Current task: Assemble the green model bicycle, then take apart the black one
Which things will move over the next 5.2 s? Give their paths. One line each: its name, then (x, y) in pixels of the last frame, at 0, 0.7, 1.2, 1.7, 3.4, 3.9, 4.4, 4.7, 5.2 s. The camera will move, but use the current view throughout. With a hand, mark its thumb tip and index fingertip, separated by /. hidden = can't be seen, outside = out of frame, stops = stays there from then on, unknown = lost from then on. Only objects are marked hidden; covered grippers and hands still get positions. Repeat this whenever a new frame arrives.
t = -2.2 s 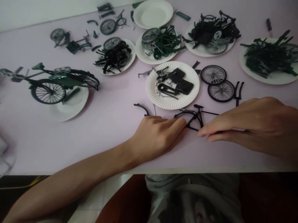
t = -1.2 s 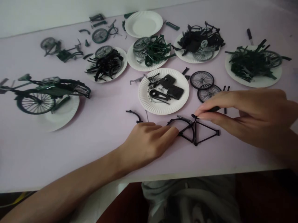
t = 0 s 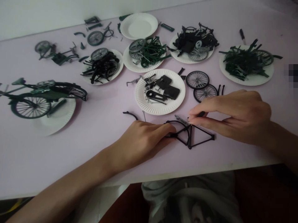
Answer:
black model bicycle frame: (190, 134) (190, 134) (191, 135) (190, 135) (190, 135) (190, 137) (194, 134) (191, 130) (192, 128)
small black-handled screwdriver: (199, 115) (197, 120) (198, 117) (197, 122) hidden (198, 128) (201, 119) (201, 119) (199, 112)
left hand: (174, 137)/(175, 133) (173, 137)/(173, 134) (172, 136)/(174, 134) (171, 136)/(174, 134) (172, 134)/(173, 135) (173, 136)/(173, 135) (181, 140)/(172, 136) (180, 135)/(170, 137) (170, 132)/(169, 143)
right hand: (189, 120)/(193, 117) (189, 123)/(191, 123) (186, 124)/(193, 121) (190, 127)/(187, 125) unknown

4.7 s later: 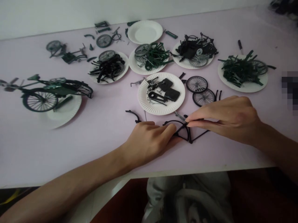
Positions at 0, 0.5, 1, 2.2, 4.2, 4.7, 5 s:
black model bicycle frame: (189, 131) (189, 128) (197, 127) (195, 125) (197, 128) (194, 125) (194, 126)
small black-handled screwdriver: (197, 120) (196, 113) (195, 111) (203, 108) (208, 166) (196, 161) (201, 138)
left hand: (178, 134)/(168, 136) (169, 131)/(167, 141) (174, 130)/(176, 136) (178, 129)/(175, 133) stops
right hand: (190, 123)/(191, 122) (190, 118)/(185, 116) (188, 116)/(184, 109) (195, 115)/(188, 110) unknown

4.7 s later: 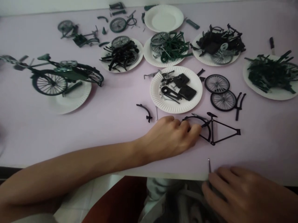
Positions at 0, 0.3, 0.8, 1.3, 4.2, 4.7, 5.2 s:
black model bicycle frame: (212, 130) (213, 131) (210, 126) (207, 124) (211, 131) stops
small black-handled screwdriver: (210, 170) (219, 146) (235, 102) (231, 132) hidden hidden (285, 134)
left hand: (192, 132)/(188, 135) (192, 132)/(188, 134) (188, 129)/(186, 133) (183, 126)/(184, 132) (181, 105)/(189, 107) (168, 76)/(171, 80) (200, 111)/(202, 122)

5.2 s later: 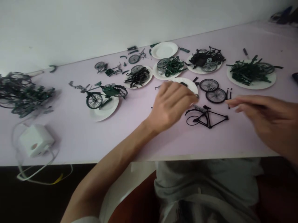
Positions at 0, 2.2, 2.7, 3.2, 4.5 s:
small black-handled screwdriver: (251, 105) (219, 116) (220, 116) (215, 120) (215, 117)
right hand: (240, 108)/(236, 99) (216, 130)/(210, 125) (216, 132)/(210, 124) (212, 132)/(211, 125) (214, 130)/(210, 123)

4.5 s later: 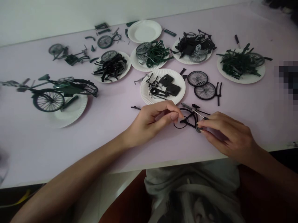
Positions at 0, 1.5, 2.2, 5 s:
small black-handled screwdriver: (204, 117) (212, 117) (214, 112) (209, 113)
thin black chain loop: (180, 123) (184, 121) hidden (194, 130)
left hand: (180, 115)/(182, 120) (176, 128)/(184, 131) (187, 133)/(184, 132) unknown
right hand: (203, 131)/(198, 126) (213, 129)/(206, 127) (214, 125)/(208, 122) (210, 125)/(204, 124)

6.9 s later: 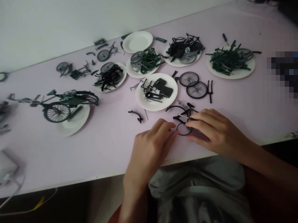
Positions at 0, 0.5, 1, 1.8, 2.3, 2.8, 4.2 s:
small black-handled screwdriver: (190, 118) (190, 117) (197, 109) (197, 112) (198, 110) (199, 109) (192, 111)
black chain guard: (154, 96) (156, 97) (160, 99) (189, 130) (195, 132) (188, 123) (186, 122)
left hand: (171, 132)/(171, 130) (156, 97)/(157, 94) (165, 102)/(158, 92) (184, 123)/(184, 124) (186, 129)/(187, 132) (173, 121)/(183, 119) (182, 140)/(184, 137)
right hand: (190, 133)/(188, 127) (195, 128)/(189, 126) (195, 124)/(191, 116) (195, 124)/(192, 121) (199, 122)/(194, 119) (199, 123)/(194, 118) (192, 126)/(187, 118)

